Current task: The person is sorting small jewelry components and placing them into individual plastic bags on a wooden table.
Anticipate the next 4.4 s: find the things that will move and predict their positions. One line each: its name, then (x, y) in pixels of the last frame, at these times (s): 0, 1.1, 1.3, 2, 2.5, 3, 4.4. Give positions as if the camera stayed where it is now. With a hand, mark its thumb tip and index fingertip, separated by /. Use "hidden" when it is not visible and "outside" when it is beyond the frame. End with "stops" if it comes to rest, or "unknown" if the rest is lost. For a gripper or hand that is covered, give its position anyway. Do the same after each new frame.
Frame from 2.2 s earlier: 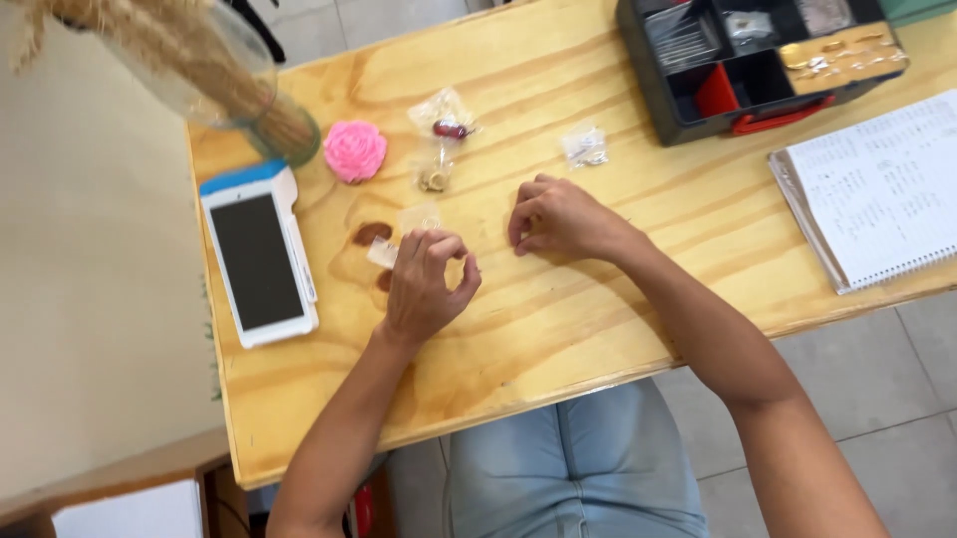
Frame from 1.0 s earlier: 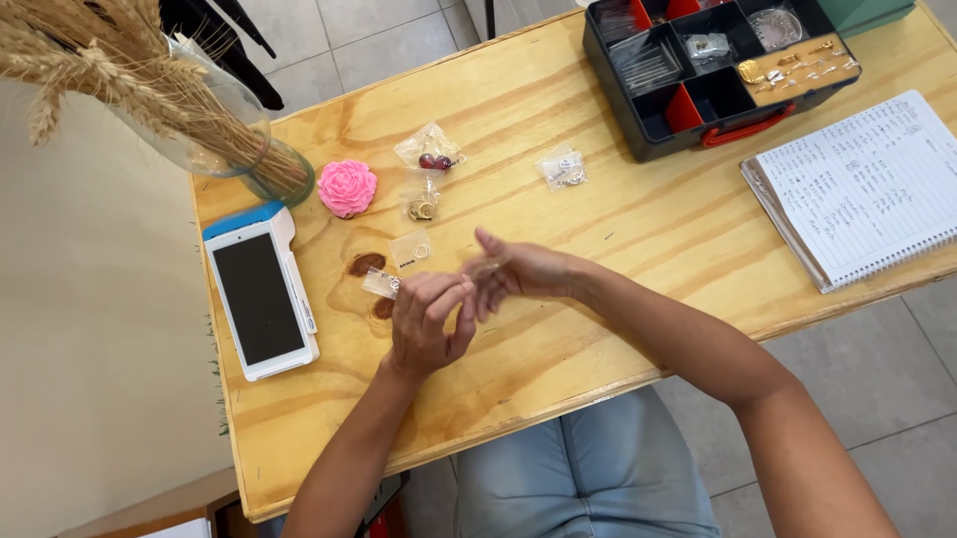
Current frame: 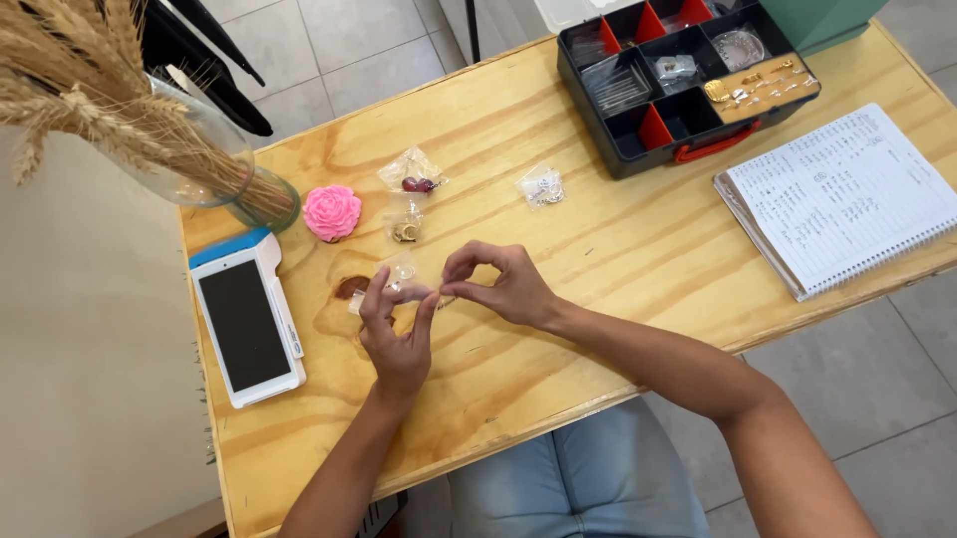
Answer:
small clear zip bag with black lettering: (428, 294) (434, 277) (438, 266) (439, 280) (551, 204) stops
small clear zip bag with black lettering: (399, 271) (399, 271) (399, 271) (399, 271) (399, 271) (397, 272) (455, 299)
left hand: (435, 298)/(389, 271) (426, 279)/(429, 277) (412, 270)/(418, 269) (425, 280)/(421, 274) (345, 289)/(351, 279) (305, 304)/(325, 293) (445, 291)/(439, 283)
right hand: (439, 297)/(438, 270) (446, 273)/(445, 272) (455, 255)/(456, 252) (454, 265)/(458, 262) (555, 189)/(554, 179) (403, 291)/(400, 269) (456, 293)/(450, 292)

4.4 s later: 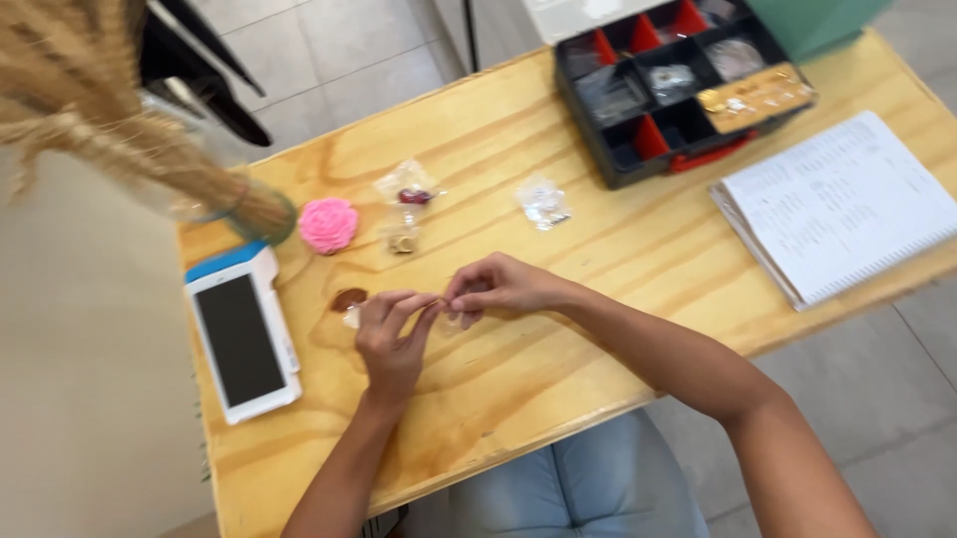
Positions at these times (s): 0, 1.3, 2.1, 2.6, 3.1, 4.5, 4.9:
small clear zip bag with black lettering: (450, 311) (462, 316) (439, 302) (442, 296) (445, 294) (444, 295) (447, 287)
right hand: (451, 305)/(446, 304) (452, 310)/(449, 318) (440, 302)/(438, 295) (445, 300)/(441, 292) (444, 297)/(441, 294) (452, 287)/(457, 283) (457, 276)/(461, 271)

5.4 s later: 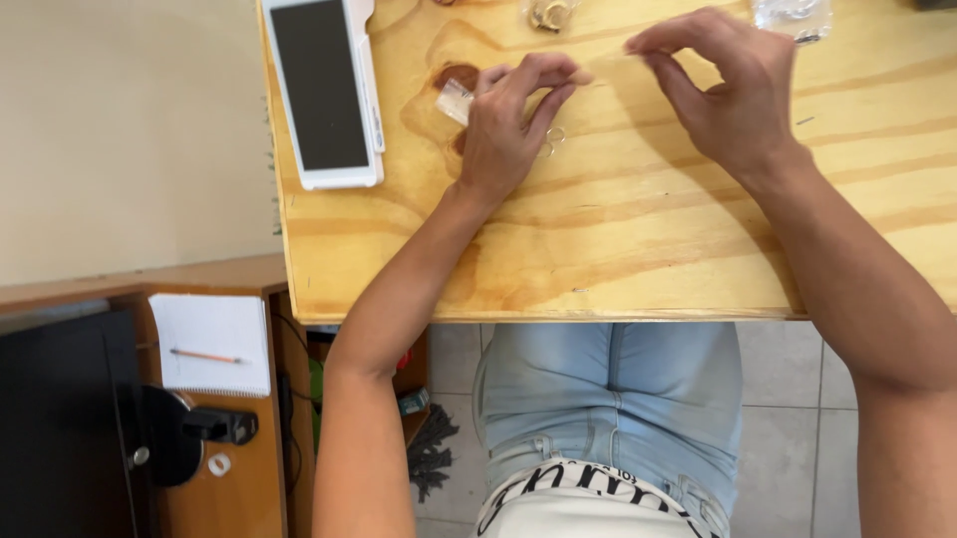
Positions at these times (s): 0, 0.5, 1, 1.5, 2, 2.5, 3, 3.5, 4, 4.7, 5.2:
small clear zip bag with black lettering: (613, 63) (645, 83) (655, 42) stops
small gold hoop earring: (556, 136) (556, 136) (555, 137) (611, 75) (623, 53) (588, 90) (592, 93) (586, 105) stops
left hand: (572, 86)/(568, 76) (552, 155)/(539, 133) (542, 161)/(528, 142) (563, 95)/(555, 95) (589, 107)/(585, 82) (574, 98)/(572, 97) (583, 102)/(573, 96) (577, 99)/(571, 100) (579, 100)/(573, 99) (578, 102)/(575, 100) (574, 97)/(567, 96)
right hand: (644, 45)/(641, 54) (635, 95)/(629, 80) (555, 136)/(559, 112) (596, 96)/(611, 85) (628, 60)/(626, 58) (597, 97)/(598, 87) (601, 88)/(603, 88) (600, 88)/(604, 98) (601, 97)/(607, 101) (599, 101)/(609, 104) (591, 98)/(601, 92)

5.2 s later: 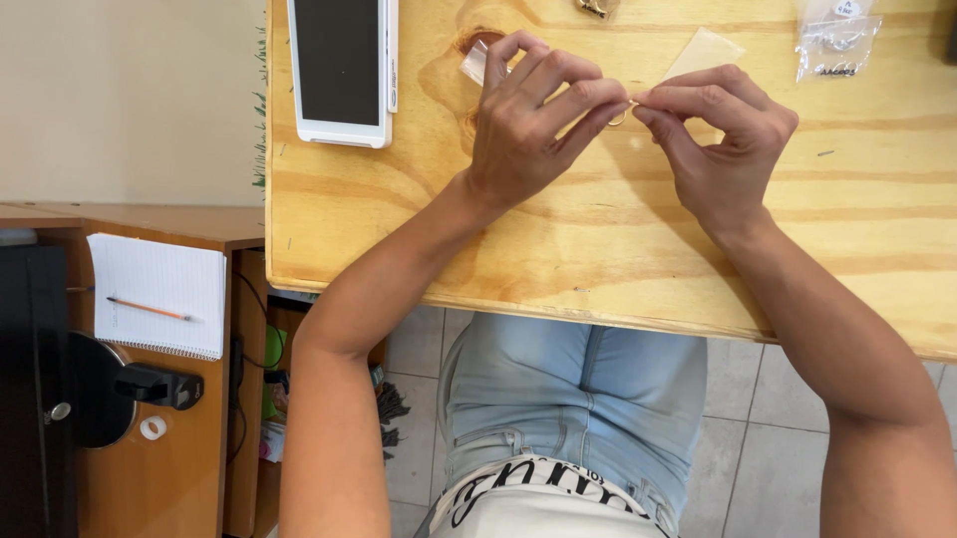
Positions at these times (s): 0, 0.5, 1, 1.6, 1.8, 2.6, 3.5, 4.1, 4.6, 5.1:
small gold hoop earring: (632, 102) (602, 94) hidden hidden hidden hidden hidden hidden hidden hidden
small gold hoop earring: (615, 118) (616, 119) (636, 100) (641, 103) (643, 100) (640, 100) (644, 99) (640, 102) (670, 62) (645, 74)
left hand: (625, 90)/(617, 87) (602, 85)/(603, 83) (635, 103)/(628, 93) (637, 106)/(630, 105) (635, 104)/(632, 103) (631, 99)/(626, 95) (632, 98)/(629, 98) (631, 98)/(626, 99) (602, 113)/(598, 87) (602, 117)/(585, 97)
right hand: (635, 94)/(649, 91) (611, 123)/(622, 107) (631, 91)/(670, 83) (638, 95)/(655, 96) (642, 97)/(655, 97) (645, 88)/(654, 93) (657, 90)/(657, 95) (646, 89)/(652, 102) (669, 59)/(678, 57) (650, 77)/(659, 67)

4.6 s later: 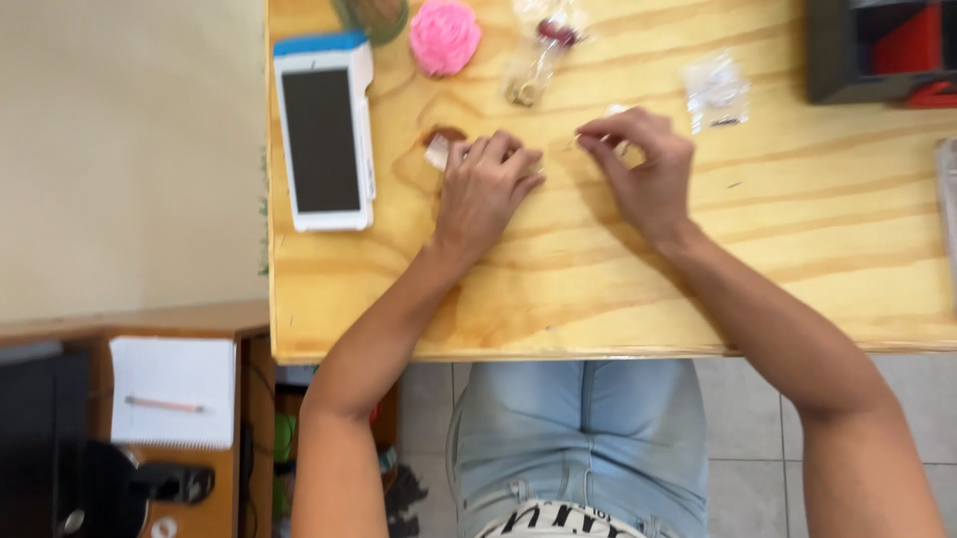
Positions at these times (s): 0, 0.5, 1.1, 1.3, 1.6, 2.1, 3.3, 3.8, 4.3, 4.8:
small clear zip bag with black lettering: (618, 117) (618, 117) (618, 117) (618, 117) (618, 117) (610, 134) (553, 149) (558, 160) (565, 178) (559, 195)
small gold hoop earring: (579, 138) (563, 148) (554, 166) (550, 167) (551, 165) (541, 176) (527, 152) (535, 155) (544, 159) (552, 162)
left hand: (542, 180)/(534, 162) (542, 184)/(525, 171) (553, 171)/(545, 168) (548, 165)/(544, 164) (549, 166)/(546, 165) (541, 178)/(539, 175) (540, 155)/(533, 130) (551, 163)/(553, 137) (555, 175)/(557, 168) (553, 176)/(556, 165)
right hand: (578, 135)/(582, 133) (568, 149)/(572, 142) (556, 163)/(557, 156) (554, 166)/(558, 158) (554, 163)/(560, 161) (616, 113)/(634, 103) (572, 154)/(566, 143) (570, 156)/(568, 154) (564, 163)/(557, 170) (560, 180)/(555, 181)

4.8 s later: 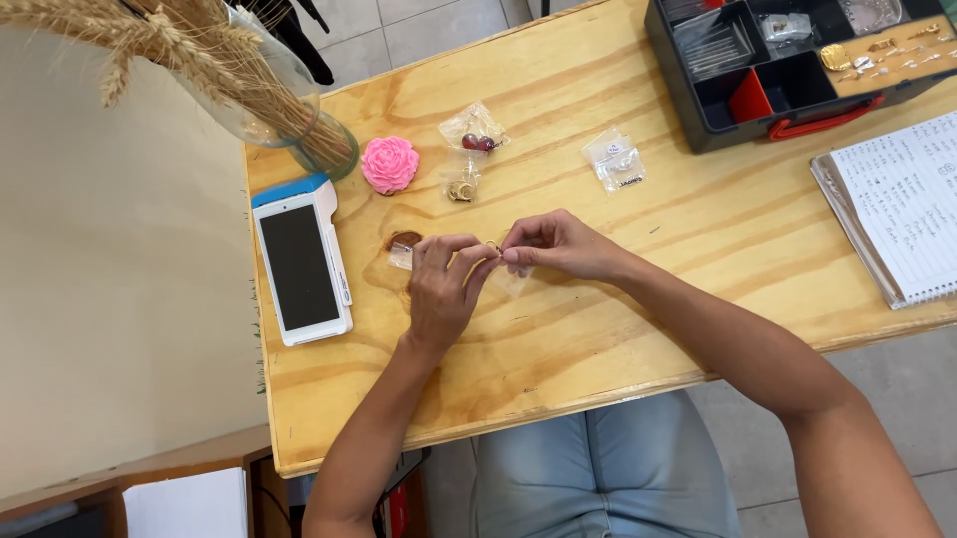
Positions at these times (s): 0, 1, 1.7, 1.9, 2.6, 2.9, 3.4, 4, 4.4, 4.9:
small clear zip bag with black lettering: (511, 271) (516, 242) (498, 257) (498, 254) (494, 234) (474, 236) (431, 220) (448, 248) (484, 265) (476, 257)
small gold hoop earring: (484, 261) (484, 261) (484, 261) (484, 261) (484, 261) (484, 261) (484, 261) (495, 261) (490, 238) (486, 241)
small gold hoop earring: (492, 247) hidden hidden hidden (472, 233) hidden hidden hidden (479, 226) (477, 226)
left hand: (496, 258)/(496, 249) (493, 263)/(491, 246) (492, 246)/(482, 240) (492, 245)/(478, 243) (482, 242)/(475, 244) (463, 238)/(458, 236) (437, 231)/(448, 214) (444, 220)/(432, 223) (489, 235)/(481, 242) (474, 230)/(464, 232)
right hand: (505, 259)/(502, 261) (510, 238)/(507, 233) (503, 275)/(508, 259) (504, 267)/(508, 259) (510, 236)/(520, 232) (501, 243)/(518, 236) (490, 265)/(488, 243) (504, 260)/(511, 246) (501, 216)/(516, 217) (496, 222)/(485, 207)

